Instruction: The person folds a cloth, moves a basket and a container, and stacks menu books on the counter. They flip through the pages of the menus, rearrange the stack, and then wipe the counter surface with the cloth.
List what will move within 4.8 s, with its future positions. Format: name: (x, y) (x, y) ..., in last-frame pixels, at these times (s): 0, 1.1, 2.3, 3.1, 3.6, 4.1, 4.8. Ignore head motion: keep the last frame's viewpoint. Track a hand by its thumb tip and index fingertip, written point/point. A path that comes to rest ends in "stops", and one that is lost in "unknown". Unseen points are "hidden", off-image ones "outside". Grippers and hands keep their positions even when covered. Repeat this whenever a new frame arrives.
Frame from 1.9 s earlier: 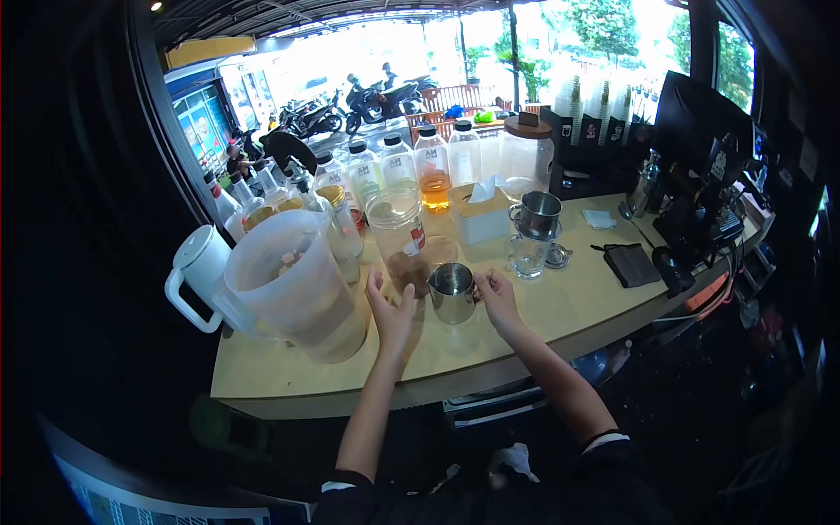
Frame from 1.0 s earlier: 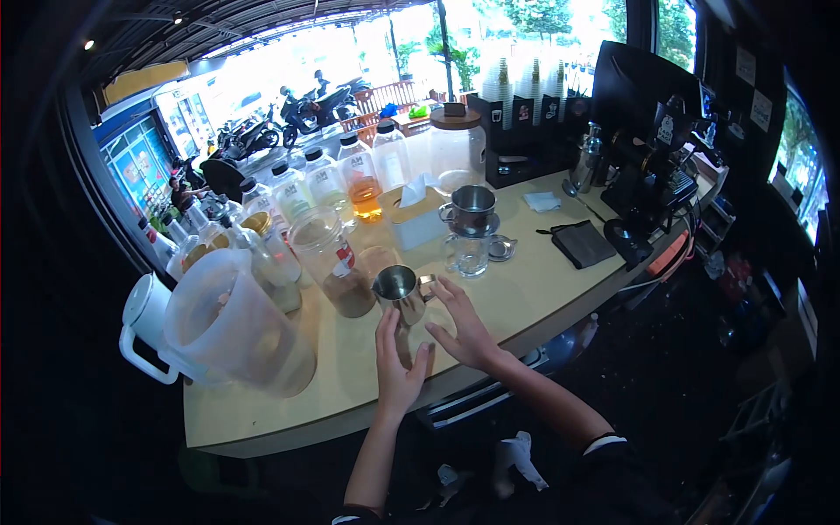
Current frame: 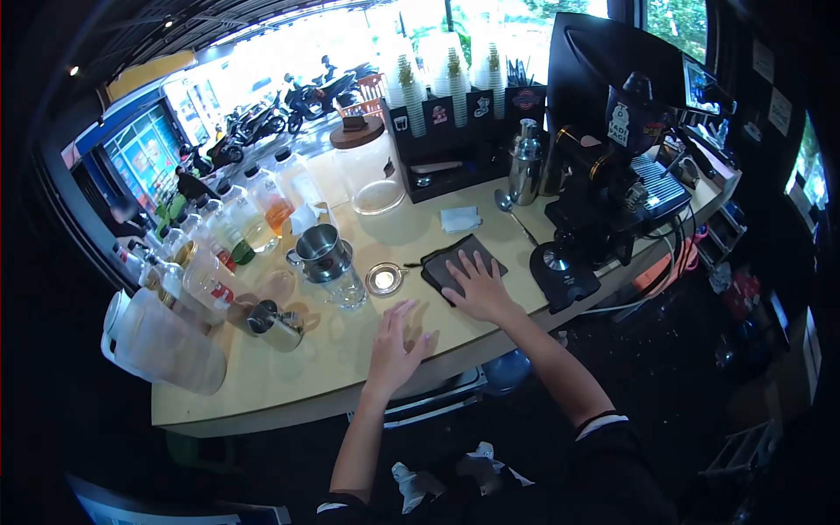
dark grey cloth: (462, 265) (373, 401) (724, 473) (778, 332) (783, 264) (748, 200) (720, 166)
left hand: (427, 332)/(414, 301) (342, 397)/(347, 379) (720, 488)/(724, 469) (770, 314)/(770, 312) (780, 273)/(777, 254) (744, 197)/(741, 194) (713, 154)/(712, 151)
right hand: (446, 290)/(451, 258) (388, 390)/(372, 380) (732, 483)/(728, 480) (791, 342)/(793, 339) (792, 261)/(793, 258) (754, 195)/(754, 193) (718, 155)/(714, 147)

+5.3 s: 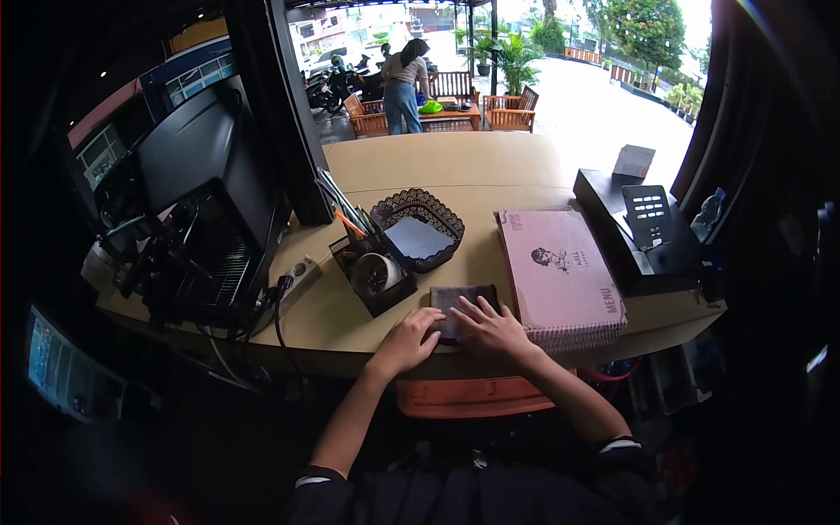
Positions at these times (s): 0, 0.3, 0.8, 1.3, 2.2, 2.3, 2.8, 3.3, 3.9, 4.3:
dark grey cloth: (463, 311) (454, 292) (461, 303) stops
black desk organizer with pens and tape: (373, 273) (373, 273) (369, 267) (340, 206) stops
pink spiral-bound menu book: (558, 268) (558, 268) (558, 268) (558, 268) (521, 275) (522, 276) (475, 278) (403, 279) (424, 247) (427, 247)
pink spiral-bound menu book: hidden hidden hidden hidden (642, 285) (642, 285) (642, 285) (642, 285) (642, 285) (568, 270)
left hand: (437, 332)/(441, 317) (431, 331)/(433, 309) (367, 299)/(366, 287) (417, 294)/(411, 282) (468, 302)/(470, 300) (478, 303)/(479, 297) (394, 318)/(402, 301) (327, 312)/(326, 296) (377, 244)/(338, 222) (383, 248)/(340, 219)
right hand: (463, 338)/(457, 306) (447, 318)/(445, 288) (413, 268)/(415, 249) (446, 301)/(451, 268) (550, 378)/(558, 344) (551, 382)/(558, 347) (584, 354)/(590, 324) (545, 317)/(551, 287) (558, 299)/(588, 272) (584, 303)/(626, 295)

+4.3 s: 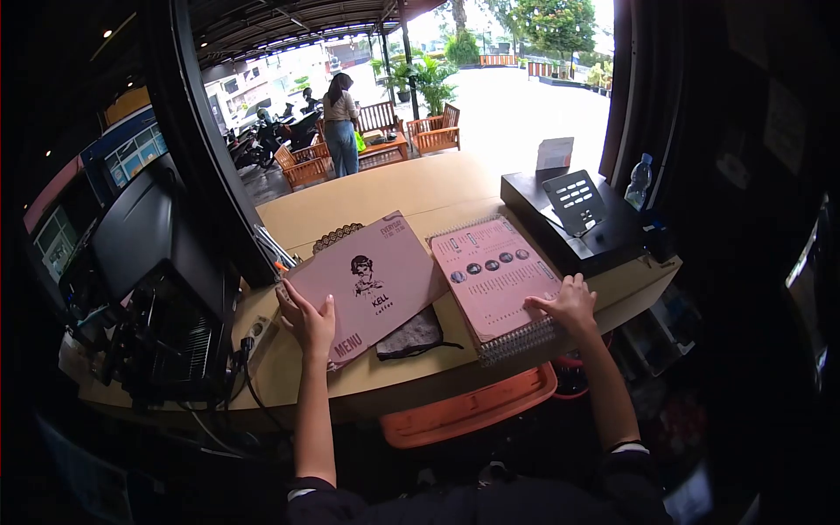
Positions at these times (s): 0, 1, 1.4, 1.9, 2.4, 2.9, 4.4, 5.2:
pink spiral-bound menu book: (366, 286) (348, 295) (348, 295) (348, 295) (348, 295) (348, 295) (348, 295) (329, 300)
pink spiral-bound menu book: (496, 277) (527, 282) (514, 286) (446, 290) (568, 174) (668, 273) (373, 300) (317, 289)
left hand: (327, 296)/(282, 277) (424, 290)/(402, 260) (422, 289)/(436, 285) (363, 305)/(371, 293) (387, 276)/(413, 273) (436, 243)/(457, 228) (331, 338)/(325, 334) (289, 321)/(286, 307)
right hand: (527, 302)/(569, 282) (630, 243)/(618, 242) (600, 286)/(606, 259) (557, 273)/(567, 237) (680, 213)/(666, 177) (717, 307)/(710, 269) (453, 263)/(455, 246) (400, 243)/(409, 233)

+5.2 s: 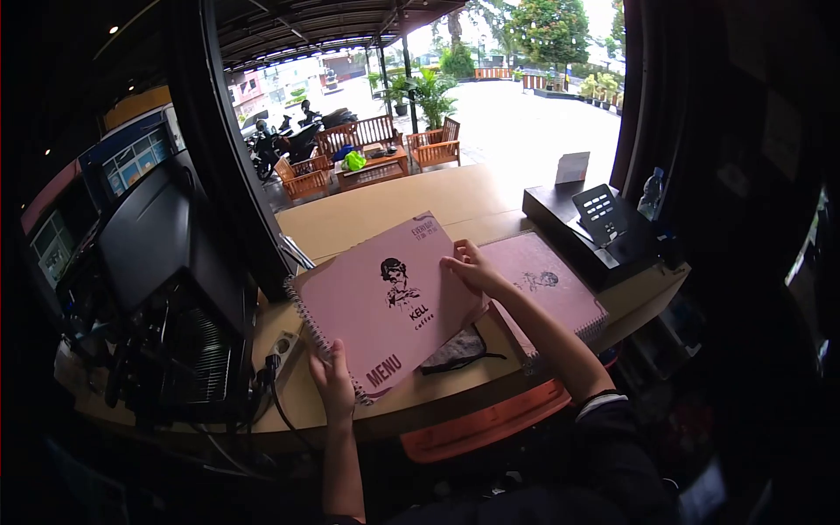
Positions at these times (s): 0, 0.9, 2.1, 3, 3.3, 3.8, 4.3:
pink spiral-bound menu book: (386, 314) (573, 249) (524, 162) (461, 206) (466, 215) (468, 228) (473, 221)
pink spiral-bound menu book: (390, 302) (572, 254) (524, 165) (462, 203) (466, 213) (469, 224) (476, 217)
left hand: (337, 337)/(330, 322) (491, 226)/(486, 222) (438, 137)/(449, 148) (418, 191)/(417, 204) (422, 204)/(424, 218) (436, 238)/(428, 242) (523, 265)/(512, 239)
right hand: (442, 255)/(449, 245) (627, 278)/(654, 266) (579, 224)/(581, 206) (506, 226)/(509, 214) (502, 227)/(502, 218) (509, 232)/(509, 220) (593, 292)/(597, 295)

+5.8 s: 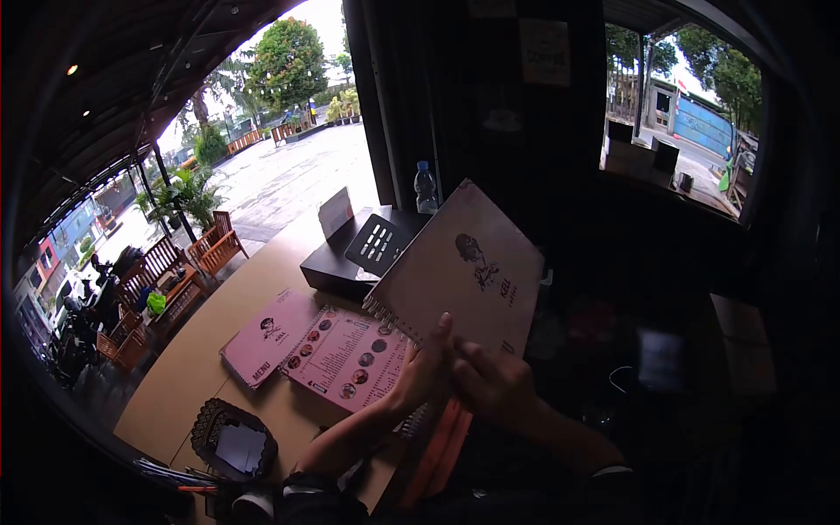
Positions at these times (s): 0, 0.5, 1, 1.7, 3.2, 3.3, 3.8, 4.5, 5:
pink spiral-bound menu book: (466, 276) (433, 310) (330, 303) (266, 331) (267, 338) stops
pink spiral-bound menu book: (346, 358) (346, 358) (346, 358) (346, 358) (405, 330) (424, 327) (452, 317) (436, 317) (440, 313)
left hand: (447, 317)/(464, 329) (351, 301)/(374, 299) (266, 337)/(268, 328) (229, 347)/(225, 351) (331, 303)/(338, 311) (345, 303)/(350, 310) (370, 309)/(373, 314) (360, 324)/(362, 324) (362, 324)/(365, 326)
right hand: (455, 376)/(454, 354) (522, 299)/(522, 290) (421, 270)/(418, 258) (313, 336)/(309, 314) (492, 334)/(514, 303) (508, 326)/(531, 293) (541, 298)/(555, 282) (533, 291)/(541, 285) (534, 294)/(540, 284)

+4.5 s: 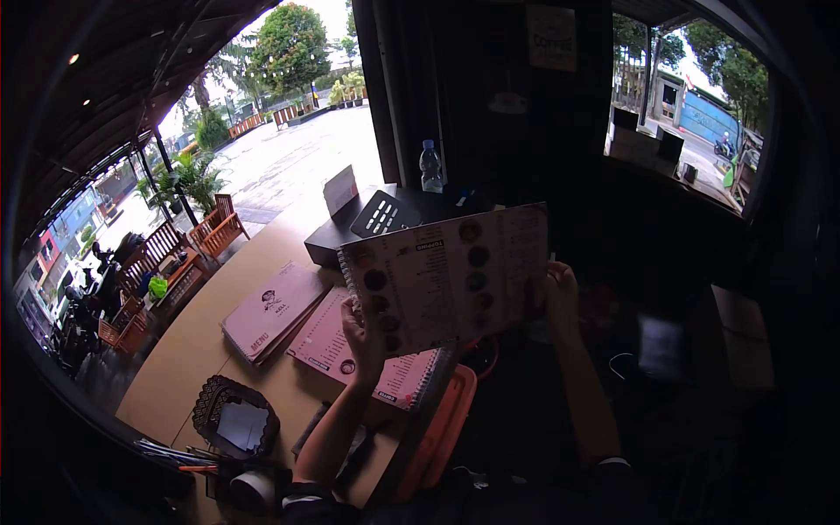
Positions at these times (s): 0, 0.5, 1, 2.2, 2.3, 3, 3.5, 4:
pink spiral-bound menu book: (446, 280) (449, 277) (448, 277) (298, 298) (285, 298) (301, 310) (302, 310) (384, 242)
left hand: (367, 294)/(368, 295) (368, 295)/(370, 297) (364, 297)/(367, 299) (243, 373)/(260, 351) (277, 370)/(304, 352) (345, 339)/(392, 326) (331, 338)/(365, 337) (244, 332)/(250, 326)
right hand: (538, 266)/(546, 260) (539, 269)/(545, 259) (539, 264)/(542, 259) (388, 252)/(371, 257) (382, 259)/(365, 264) (410, 273)/(390, 273) (406, 268)/(389, 267) (488, 230)/(468, 228)

